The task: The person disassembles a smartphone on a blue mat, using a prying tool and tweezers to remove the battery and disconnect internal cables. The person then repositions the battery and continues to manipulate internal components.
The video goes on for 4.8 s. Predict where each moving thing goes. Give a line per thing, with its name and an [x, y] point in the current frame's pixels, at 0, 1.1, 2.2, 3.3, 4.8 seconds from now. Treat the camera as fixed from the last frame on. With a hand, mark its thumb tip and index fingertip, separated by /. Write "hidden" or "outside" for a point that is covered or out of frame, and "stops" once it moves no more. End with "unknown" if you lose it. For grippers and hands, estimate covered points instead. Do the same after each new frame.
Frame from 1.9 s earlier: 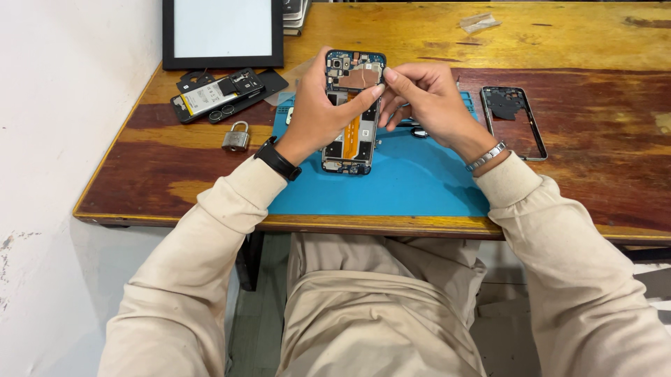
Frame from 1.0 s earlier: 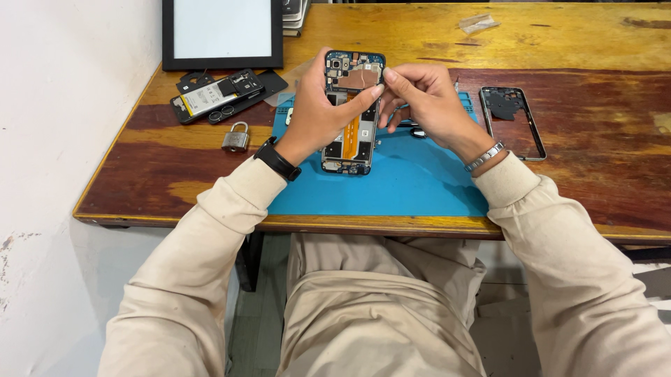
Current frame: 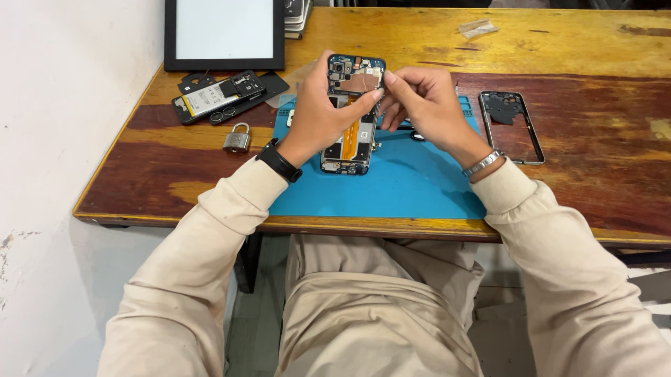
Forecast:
opened smartphone with exposed circuit board: [351, 114] [350, 115] [351, 117] [353, 117] [401, 185]
left hand: [377, 95]/[359, 72] [375, 96]/[352, 73] [377, 96]/[355, 73] [369, 82]/[352, 75] [336, 164]/[335, 125]
right hand: [390, 77]/[380, 94] [385, 75]/[381, 79] [389, 76]/[380, 82] [378, 98]/[376, 80] [383, 150]/[381, 138]

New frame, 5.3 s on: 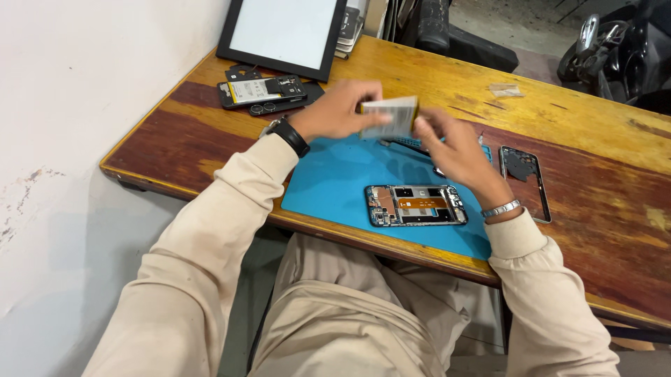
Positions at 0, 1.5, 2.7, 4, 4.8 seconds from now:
opened smartphone with exposed circuit board: [416, 205] [408, 195] stops
silver phone battery with yellow edges: [388, 117] [415, 178] [414, 192] [418, 193] [420, 197]
left hand: [388, 125]/[375, 118] [368, 205]/[392, 167] [368, 204]/[394, 160] [370, 206]/[394, 161] [370, 205]/[393, 169]
right hand: [416, 125]/[414, 117] [424, 168]/[414, 164] [403, 210]/[395, 174] [400, 206]/[401, 168] [407, 194]/[403, 177]

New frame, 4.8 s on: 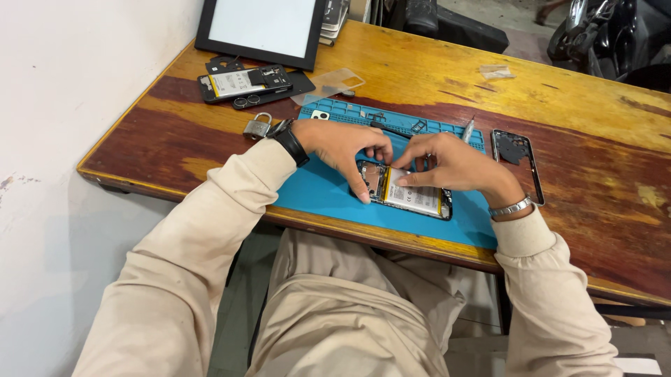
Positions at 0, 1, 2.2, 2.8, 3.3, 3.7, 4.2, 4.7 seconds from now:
right hand: [401, 188]/[395, 172] [394, 193]/[380, 183] [389, 188]/[382, 184] [390, 192]/[382, 185] [399, 180]/[388, 175] [397, 178]/[387, 171] [397, 177]/[386, 174] [397, 169]/[384, 171]

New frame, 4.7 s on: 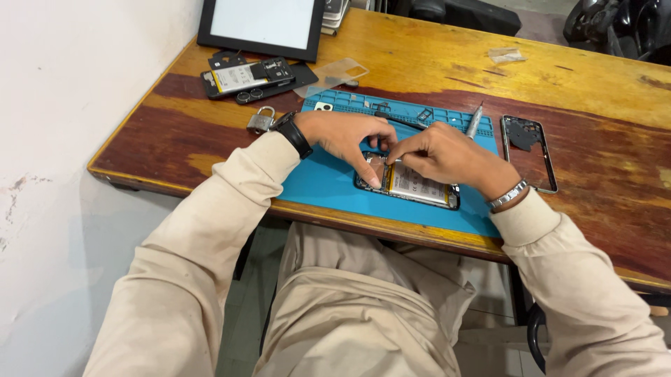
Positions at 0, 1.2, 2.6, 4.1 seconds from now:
left hand: [373, 188]/[390, 154] [391, 174]/[398, 157] [368, 152]/[380, 155] [330, 78]/[327, 70]
right hand: [405, 159]/[391, 161] [442, 136]/[420, 135] [408, 172]/[399, 164] [453, 116]/[438, 120]

